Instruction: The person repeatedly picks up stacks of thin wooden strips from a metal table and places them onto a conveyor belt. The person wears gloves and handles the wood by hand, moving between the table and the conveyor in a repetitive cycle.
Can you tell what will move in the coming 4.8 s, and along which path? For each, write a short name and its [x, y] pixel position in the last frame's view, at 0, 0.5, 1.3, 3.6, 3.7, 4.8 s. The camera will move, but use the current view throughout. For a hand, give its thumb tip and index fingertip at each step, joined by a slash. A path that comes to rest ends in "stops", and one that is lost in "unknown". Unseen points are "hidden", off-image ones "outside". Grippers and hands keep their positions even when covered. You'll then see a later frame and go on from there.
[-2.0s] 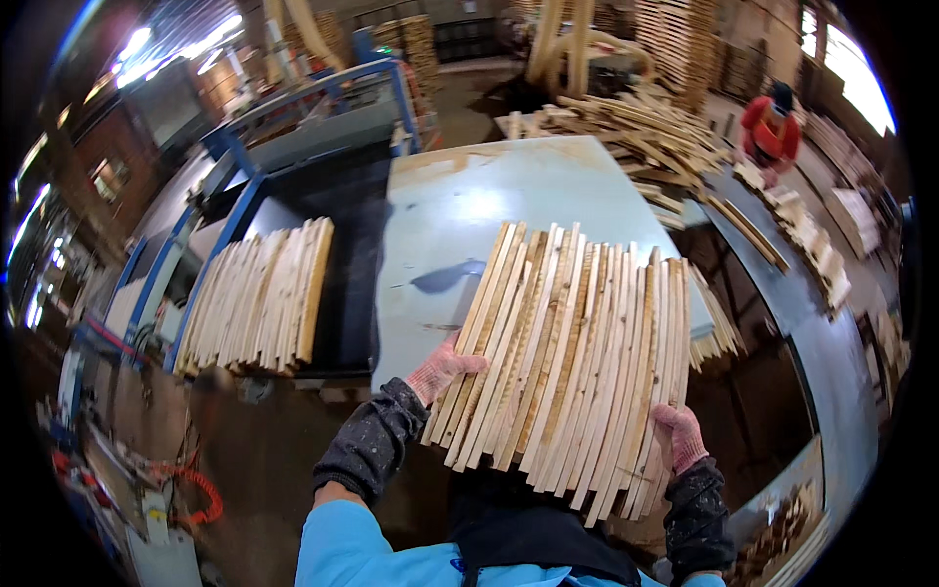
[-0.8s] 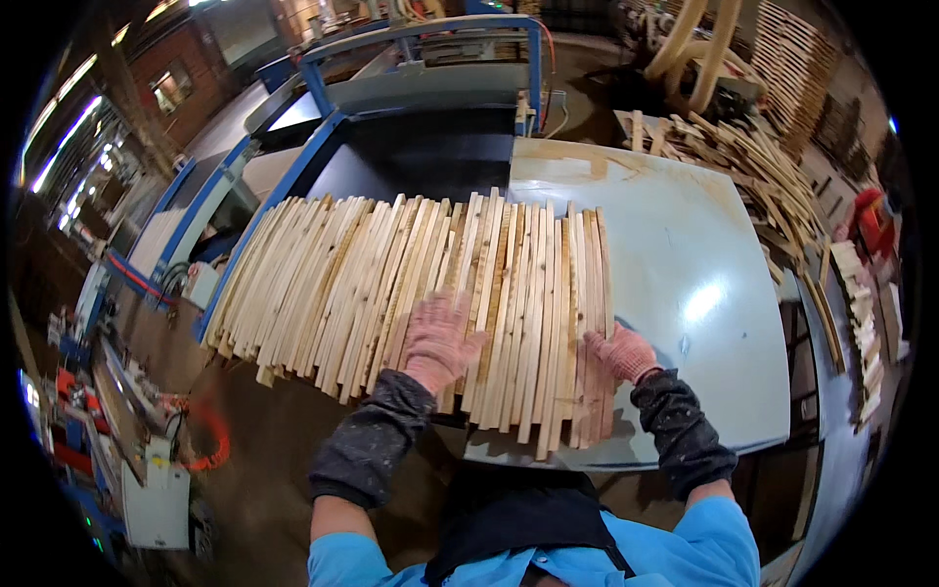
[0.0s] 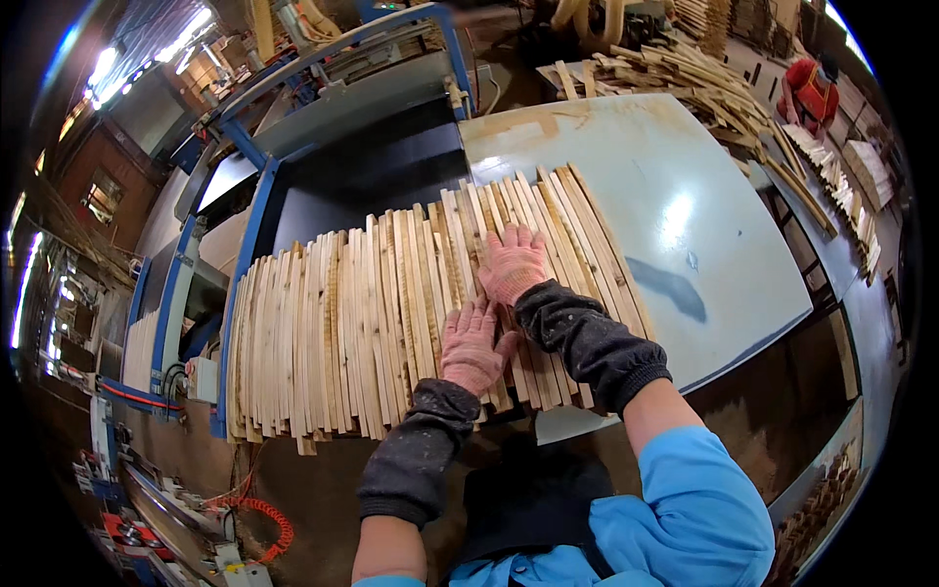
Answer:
wide bundle of pale wooden strips: [550, 282] [582, 289] [587, 300] [587, 300] [587, 300] hidden
left hand: [512, 334]/[491, 298] [504, 342]/[483, 305] [220, 389]/[193, 382] [468, 500]/[462, 509] [473, 502]/[467, 511] [717, 438]/[708, 436]
right hand: [486, 268]/[497, 234] [509, 271]/[518, 232] [499, 290]/[519, 255] [574, 576]/[576, 573] [578, 577]/[580, 574] [747, 531]/[743, 533]

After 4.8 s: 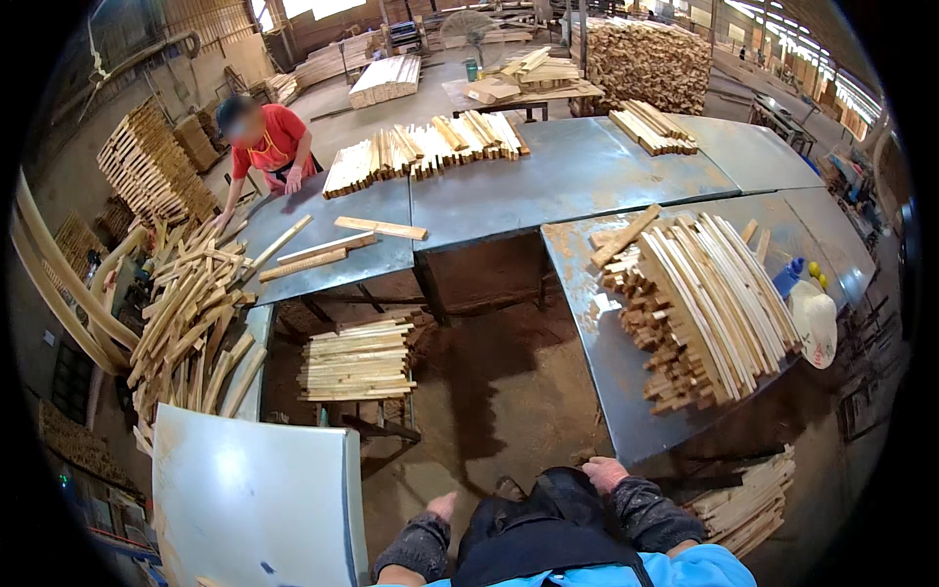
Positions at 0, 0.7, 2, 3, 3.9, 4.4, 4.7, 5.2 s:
small bunch of brownish wooden slats: [478, 128] [478, 128] [478, 128] [483, 128] [491, 137] [492, 142] stops
left hand: [455, 496]/[454, 497] [432, 406]/[433, 418] [448, 220]/[451, 227] [470, 152]/[454, 144] [486, 147]/[484, 151] [493, 152]/[496, 157] [486, 150]/[493, 161] [484, 164]/[497, 169]
right hand: [584, 467]/[583, 472] [537, 327]/[540, 335] [480, 148]/[493, 132] [494, 149]/[503, 136] [503, 152]/[493, 158] [499, 156]/[502, 164] [494, 152]/[501, 157] [486, 164]/[493, 167]

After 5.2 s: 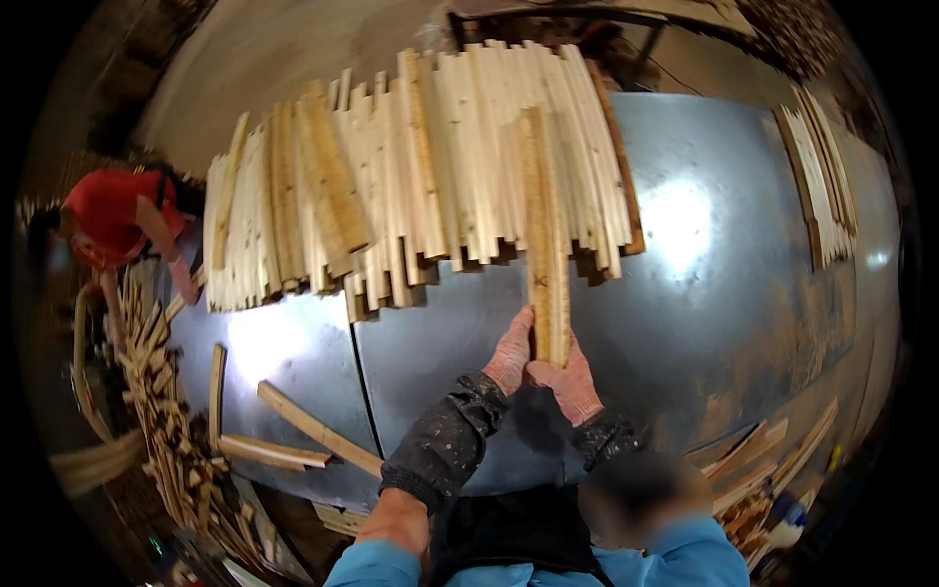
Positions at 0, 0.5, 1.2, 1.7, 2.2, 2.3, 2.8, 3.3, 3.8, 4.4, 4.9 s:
small bunch of brownish wooden slats: [546, 235] [356, 359] [350, 551] [371, 533] [370, 535] [367, 539] [381, 527] [369, 531] hidden hidden hidden
bunch of rough yellowish wooden slats: [332, 176] [332, 176] [332, 176] [332, 176] [332, 176] [332, 176] [332, 176] [332, 176] [332, 176] [328, 151] [311, 153]
left hand: [527, 304]/[555, 313] [436, 417]/[405, 390] [369, 546]/[361, 546] [381, 532]/[381, 527] [376, 535]/[375, 534] [372, 539]/[373, 537] [384, 532]/[386, 529] [363, 538]/[371, 536] [334, 435]/[332, 420] [376, 224]/[337, 199] [342, 239]/[326, 215]
right hand: [533, 366]/[548, 324] [485, 467]/[479, 410] [467, 536]/[455, 504] [461, 540]/[461, 509] [462, 536]/[462, 506] [463, 535]/[463, 506] [463, 538]/[463, 511] [429, 540]/[427, 513] [449, 350]/[467, 302] [425, 237]/[449, 193] [423, 237]/[447, 193]

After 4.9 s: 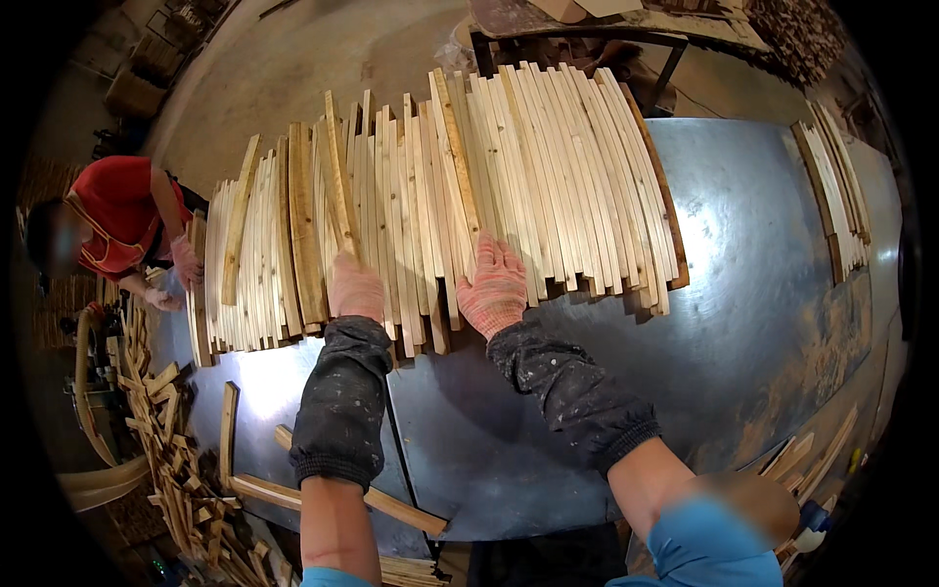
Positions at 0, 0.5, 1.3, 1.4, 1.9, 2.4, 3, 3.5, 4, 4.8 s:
bunch of rough yellowish wooden slats: [340, 179] [346, 190] [465, 258] [465, 256] [459, 257] [461, 248] stops
few tan wooden slats: [302, 227] [302, 227] [302, 227] [302, 227] [302, 227] [302, 227] [296, 214] [279, 236] [298, 233] [309, 221]
left hand: [375, 273]/[356, 247] [386, 281]/[349, 248] [489, 351]/[460, 312] [488, 350]/[461, 312] [508, 374]/[480, 322] [339, 296]/[294, 278] [299, 286]/[291, 278] [275, 283]/[284, 278] [304, 287]/[290, 280] [342, 288]/[312, 281]
right hand: [467, 275]/[493, 228] [471, 275]/[495, 226] [509, 350]/[533, 301] [510, 350]/[533, 302] [481, 346]/[510, 290] [475, 327]/[498, 267] stops

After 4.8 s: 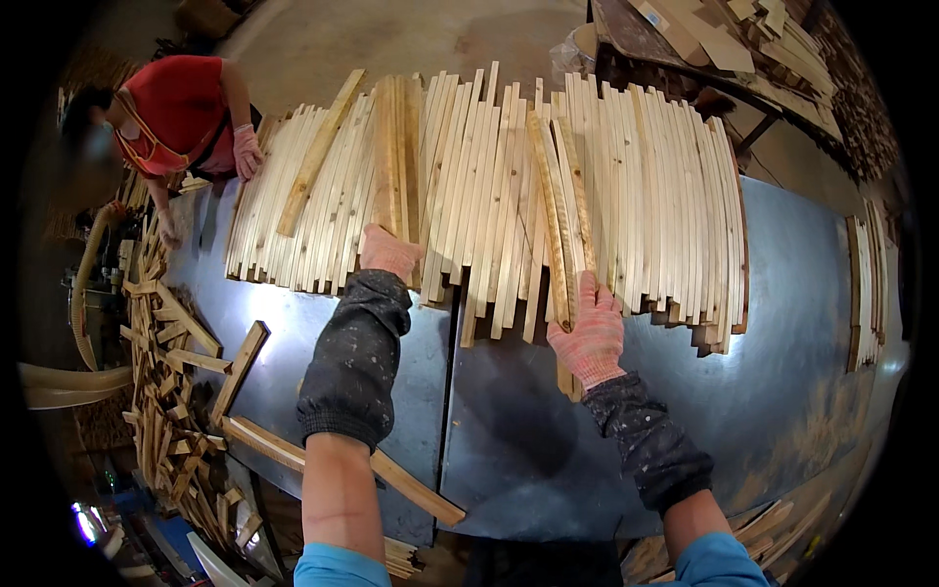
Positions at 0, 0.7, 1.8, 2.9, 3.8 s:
bunch of rough yellowish wooden slats: [565, 242] [559, 240] [559, 366] [558, 484] [586, 463]
few tan wooden slats: [396, 173] [437, 177] [468, 416] [504, 511] [355, 559]
left hand: [415, 252]/[381, 238] [444, 248]/[428, 237] [508, 495]/[482, 465] [527, 566]/[519, 544] [393, 572]/[388, 566]
right hand: [556, 323]/[591, 271] [552, 325]/[585, 274] [556, 430]/[588, 380] [533, 515]/[584, 478] [576, 489]/[614, 452]

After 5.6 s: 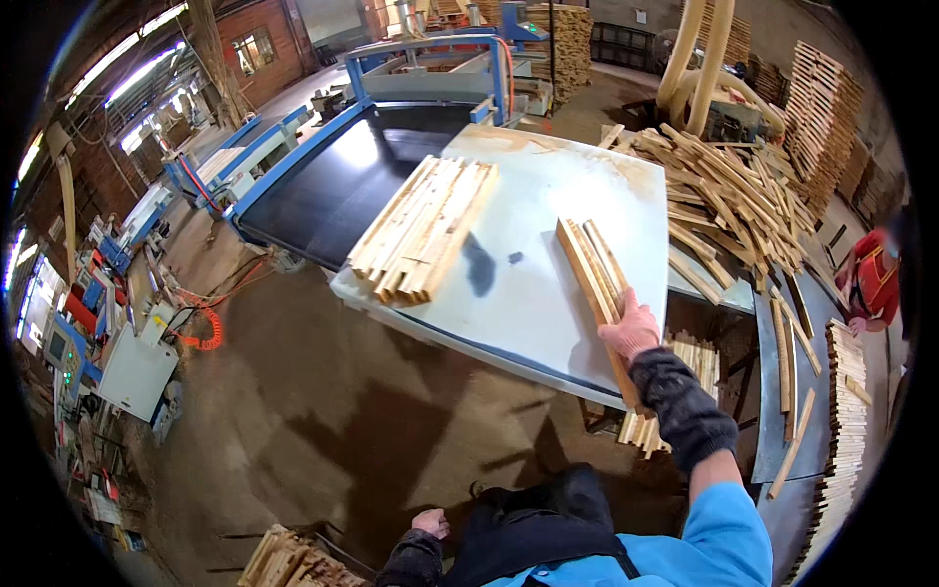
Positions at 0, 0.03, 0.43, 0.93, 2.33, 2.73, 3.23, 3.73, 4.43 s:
wide bundle of pale wooden strips: [425, 230] [425, 230] [425, 230] [405, 227] [360, 203] [384, 188] hidden hidden hidden
bunch of rough yellowish wooden slats: [602, 301] [593, 295] [492, 252] [454, 235] [407, 217] [411, 208] hidden hidden hidden
left hand: [441, 512]/[442, 514] [431, 505]/[431, 507] [332, 332]/[323, 319] [360, 244]/[350, 233] [307, 300]/[311, 300] [382, 387]/[384, 395] [510, 362]/[507, 365] [570, 404]/[568, 399] [724, 527]/[725, 523]
right hand: [606, 334]/[634, 294] [591, 322]/[622, 285] [485, 250]/[517, 231] [444, 248]/[478, 228] [396, 227]/[425, 212] [394, 299]/[399, 293] [558, 427]/[565, 429] [609, 491]/[608, 494] outside

